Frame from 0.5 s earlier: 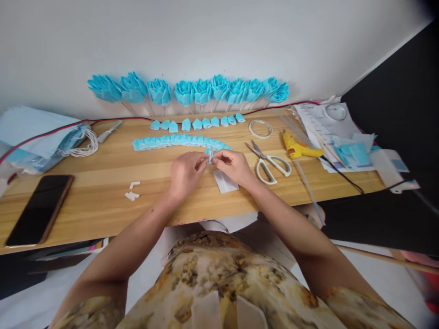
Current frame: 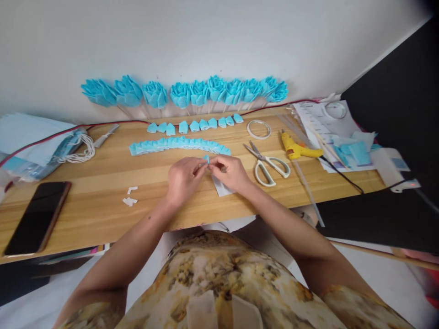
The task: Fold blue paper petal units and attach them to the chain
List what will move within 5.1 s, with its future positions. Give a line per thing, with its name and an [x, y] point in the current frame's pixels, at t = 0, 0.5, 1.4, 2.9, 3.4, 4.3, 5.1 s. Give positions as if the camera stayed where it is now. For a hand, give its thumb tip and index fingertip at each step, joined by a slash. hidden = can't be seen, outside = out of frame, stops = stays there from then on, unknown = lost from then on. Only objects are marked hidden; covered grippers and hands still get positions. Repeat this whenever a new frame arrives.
blue folded paper petal: [206, 162] [198, 173] [256, 165] [243, 136] [247, 134] [228, 150] [229, 153]
small white tape backing strip: hidden hidden [260, 162] [246, 135] [250, 132] hidden hidden
left hand: [206, 164]/[207, 165] [189, 151]/[194, 158] [214, 163]/[217, 163] [219, 161]/[224, 159] [219, 161]/[224, 159] [226, 151]/[225, 154] [225, 153]/[225, 158]
right hand: [210, 166]/[210, 170] [206, 174]/[203, 178] [260, 167]/[257, 172] [247, 138]/[246, 144] [249, 135]/[248, 141] [230, 154]/[229, 159] [232, 158]/[231, 162]

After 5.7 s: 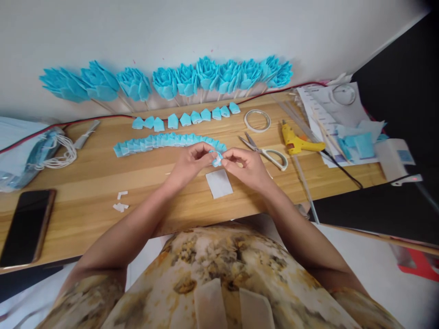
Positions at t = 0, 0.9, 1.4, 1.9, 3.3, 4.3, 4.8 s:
small white tape backing strip: hidden [216, 154] [215, 150] hidden hidden [156, 163] [116, 198]
left hand: [219, 153]/[215, 156] [212, 143]/[213, 150] [212, 149]/[209, 152] [217, 154]/[218, 159] [215, 152]/[213, 155] unknown
right hand: [222, 162]/[221, 165] [219, 157]/[220, 160] [228, 149]/[224, 150] [220, 155]/[224, 163] [222, 156]/[221, 163] [156, 166]/[159, 174] [112, 188]/[107, 197]

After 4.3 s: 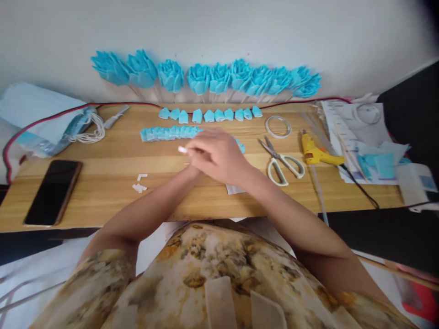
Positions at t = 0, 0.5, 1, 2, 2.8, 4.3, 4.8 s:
small white tape backing strip: [182, 150] [137, 179] [156, 170] stops
right hand: [187, 151]/[187, 160] [137, 168]/[130, 176] [226, 131]/[212, 128] [243, 145]/[243, 148] [240, 150]/[237, 152] [240, 152]/[241, 155] [242, 150]/[243, 154]

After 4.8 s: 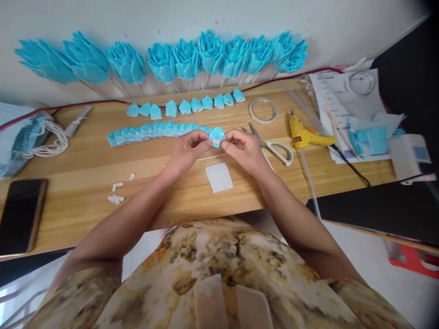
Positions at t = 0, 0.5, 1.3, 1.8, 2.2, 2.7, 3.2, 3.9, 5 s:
right hand: [221, 144]/[223, 148] [220, 145]/[231, 149] [219, 144]/[218, 148] [218, 146]/[219, 150] [220, 146]/[218, 150] [219, 146]/[217, 150] stops

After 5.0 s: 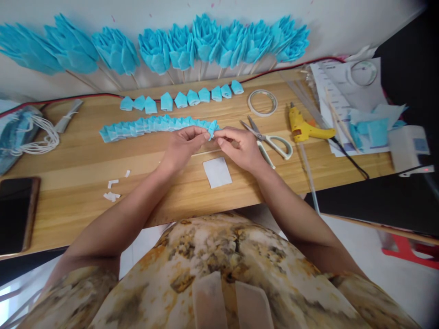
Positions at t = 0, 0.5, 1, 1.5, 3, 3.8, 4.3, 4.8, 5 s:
blue folded paper petal: [213, 130] [213, 130] [212, 127] [215, 131] [215, 129] [214, 139] stops
left hand: [211, 134]/[208, 138] [211, 135]/[209, 138] [209, 131]/[203, 135] [210, 125]/[207, 134] [210, 136]/[209, 139] [210, 139]/[210, 139] stops
right hand: [219, 140]/[212, 143] [216, 139]/[212, 143] [225, 128]/[219, 132] [219, 136]/[228, 143] [218, 136]/[222, 141] [217, 139]/[219, 145] stops

